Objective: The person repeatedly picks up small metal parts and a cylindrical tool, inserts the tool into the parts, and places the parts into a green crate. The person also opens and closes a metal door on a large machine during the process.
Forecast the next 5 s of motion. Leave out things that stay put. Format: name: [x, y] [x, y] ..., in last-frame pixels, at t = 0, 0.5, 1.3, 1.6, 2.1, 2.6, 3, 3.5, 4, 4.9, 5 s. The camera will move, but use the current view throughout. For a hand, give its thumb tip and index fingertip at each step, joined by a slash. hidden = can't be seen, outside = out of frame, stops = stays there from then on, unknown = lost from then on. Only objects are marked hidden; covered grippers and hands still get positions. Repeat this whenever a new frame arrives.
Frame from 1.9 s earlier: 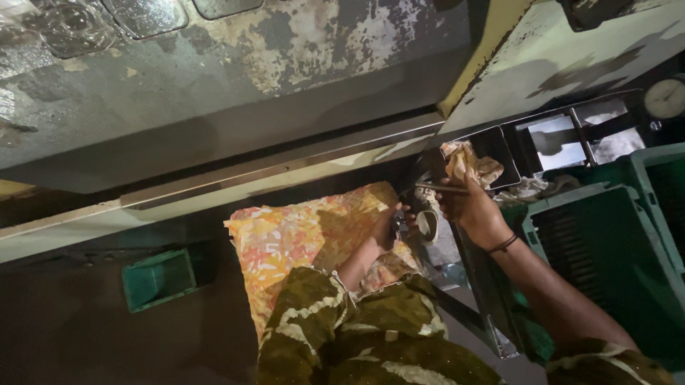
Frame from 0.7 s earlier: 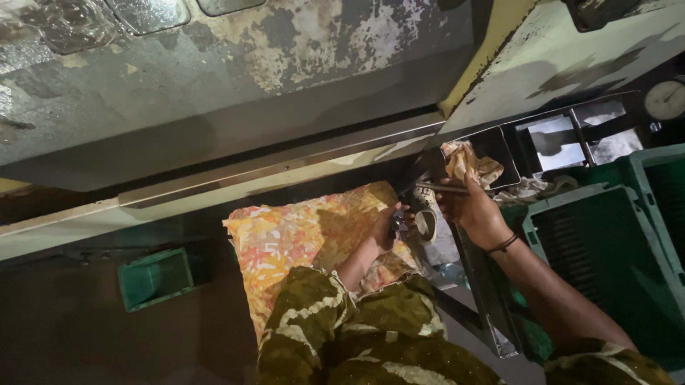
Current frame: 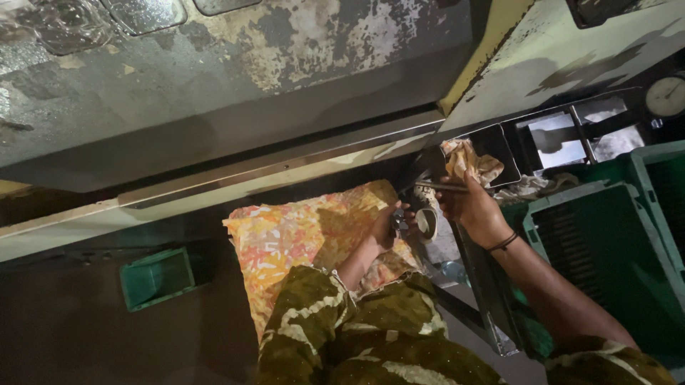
small metal snap gauge: [399, 220] [399, 220] [400, 220] [400, 220] [399, 220] [399, 220] [400, 220] [399, 221] [375, 210] [217, 255] [217, 262]
cylindrical steel rod: [441, 186] [441, 185] [442, 185] [440, 186] [440, 185] [440, 185] [441, 185] [441, 186] [446, 179] [427, 179] [426, 179]
left hand: [398, 201]/[409, 205] [399, 200]/[410, 204] [399, 199]/[409, 205] [398, 200]/[409, 205] [399, 199]/[410, 205] [399, 200]/[410, 205] [399, 199]/[409, 205] [401, 198]/[412, 203] [371, 187]/[382, 197] [174, 252]/[210, 256] [175, 258]/[210, 261]
right hand: [469, 172]/[442, 183] [468, 174]/[442, 184] [469, 172]/[442, 182] [469, 173]/[442, 183] [468, 172]/[441, 183] [469, 173]/[441, 183] [469, 173]/[442, 182] [469, 171]/[443, 184] [477, 164]/[450, 173] [448, 156]/[428, 168] [448, 155]/[428, 168]

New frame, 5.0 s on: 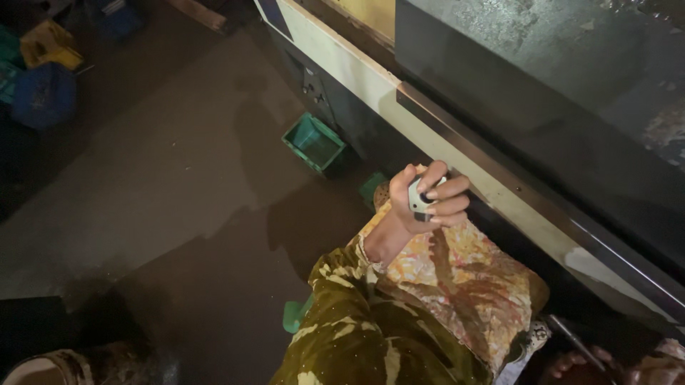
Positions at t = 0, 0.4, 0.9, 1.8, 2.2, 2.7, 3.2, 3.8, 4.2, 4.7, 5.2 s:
small metal snap gauge: [423, 198] [397, 203] [449, 210] [557, 291] outside hidden hidden hidden hidden hidden hidden
cylindrical steel rod: [578, 343] [582, 343] [563, 353] [600, 355] [617, 362] outside outside outside outside outside outside
gray sliding machine door with handle: [575, 70] [575, 70] [575, 70] [575, 70] [575, 70] outside outside outside outside outside outside
left hand: [410, 165]/[418, 191] [370, 176]/[386, 201] [448, 171]/[454, 192] [596, 275]/[601, 277] outside outside outside outside outside outside outside
right hand: [631, 360]/[596, 341] [627, 349]/[589, 330] outside/[573, 360] outside/[601, 349] outside/[617, 359] outside outside outside outside outside outside

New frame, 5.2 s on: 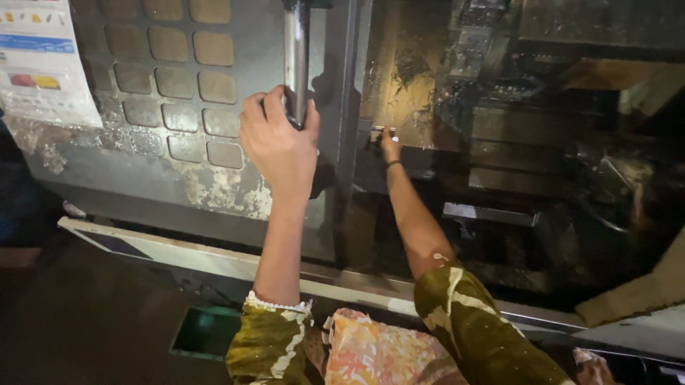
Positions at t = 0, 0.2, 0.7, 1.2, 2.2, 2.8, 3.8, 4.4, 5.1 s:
cylindrical steel rod: [394, 139] [429, 145] [388, 130] [375, 134] [383, 130] [383, 130] hidden hidden hidden
cylindrical steel rod: [380, 128] [409, 132] [404, 132] [399, 141] [388, 159] [428, 155] outside outside outside
gray sliding machine door with handle: [161, 118] [160, 119] [165, 119] [164, 116] [164, 123] [162, 118] [348, 129] [405, 146] [400, 161]
left hand: [310, 103]/[281, 88] [310, 104]/[281, 89] [315, 102]/[285, 86] [316, 101]/[286, 86] [318, 104]/[287, 89] [313, 107]/[290, 102] [535, 157]/[520, 141] outside [495, 367]/[516, 376]
right hand: [391, 107]/[379, 122] [431, 114]/[410, 122] [414, 110]/[393, 113] [393, 106]/[375, 130] [387, 137]/[390, 137] [424, 159]/[424, 141] outside outside outside

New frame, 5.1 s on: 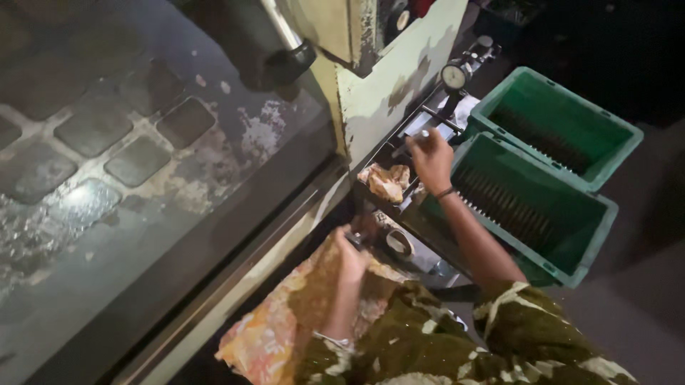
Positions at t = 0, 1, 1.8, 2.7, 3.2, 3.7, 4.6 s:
small metal snap gauge: [355, 240] [372, 261] [371, 262] [370, 262] [374, 258] [382, 252] [379, 253]
cylindrical steel rod: [411, 143] [430, 129] [435, 120] [437, 117] [394, 155] [368, 181] [366, 206]
left hand: [346, 223]/[359, 213] [365, 244]/[377, 236] [361, 244]/[375, 239] [365, 246]/[376, 241] [368, 240]/[375, 230] [375, 233]/[384, 228] [359, 238]/[378, 241]
right hand: [410, 140]/[420, 135] [429, 132]/[440, 114] [436, 117]/[451, 105] [435, 114]/[448, 104] [386, 142]/[395, 136] [365, 193]/[363, 191] [368, 210]/[354, 204]

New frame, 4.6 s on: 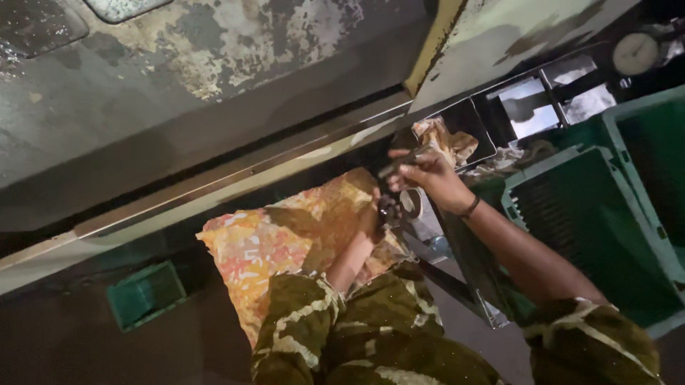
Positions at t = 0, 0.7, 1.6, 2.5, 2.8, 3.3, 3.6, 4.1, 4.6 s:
small metal snap gauge: [387, 210] [374, 204] [375, 209] [355, 205] [361, 202] [366, 200] [366, 198] [372, 206] [371, 200]
cylindrical steel rod: [401, 163] [389, 160] [373, 213] [379, 195] [389, 184] [397, 174] [398, 172] [398, 175] [380, 184]
left hand: [375, 185]/[393, 197] [358, 174]/[374, 187] [372, 179]/[382, 195] [329, 173]/[347, 191] [332, 173]/[350, 191] [347, 174]/[360, 177] [354, 179]/[366, 171] [357, 179]/[373, 180] [358, 175]/[377, 180]
right hand: [402, 169]/[390, 153] [399, 187]/[402, 176] [384, 214]/[383, 205] [379, 209]/[384, 203] [386, 200]/[384, 200] [393, 189]/[389, 187] [393, 188]/[392, 189] [393, 192]/[393, 194] [389, 196]/[388, 184]

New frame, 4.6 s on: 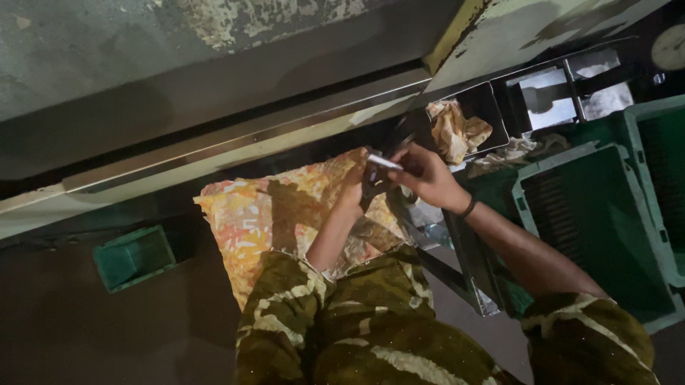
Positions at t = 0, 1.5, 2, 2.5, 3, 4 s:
small metal snap gauge: [374, 180] [375, 183] [372, 187] [358, 177] [359, 160] [383, 183]
cylindrical steel rod: [386, 164] [375, 173] [377, 178] [397, 151] [390, 148] [403, 137]
left hand: [362, 153]/[381, 159] [366, 159]/[384, 170] [367, 158]/[383, 168] [350, 157]/[361, 156] [365, 166]/[375, 164] [378, 155]/[397, 159]
right hand: [394, 177]/[394, 164] [387, 180]/[385, 179] [382, 192]/[383, 181] [390, 167]/[402, 168] [393, 162]/[398, 169] [400, 146]/[398, 157]

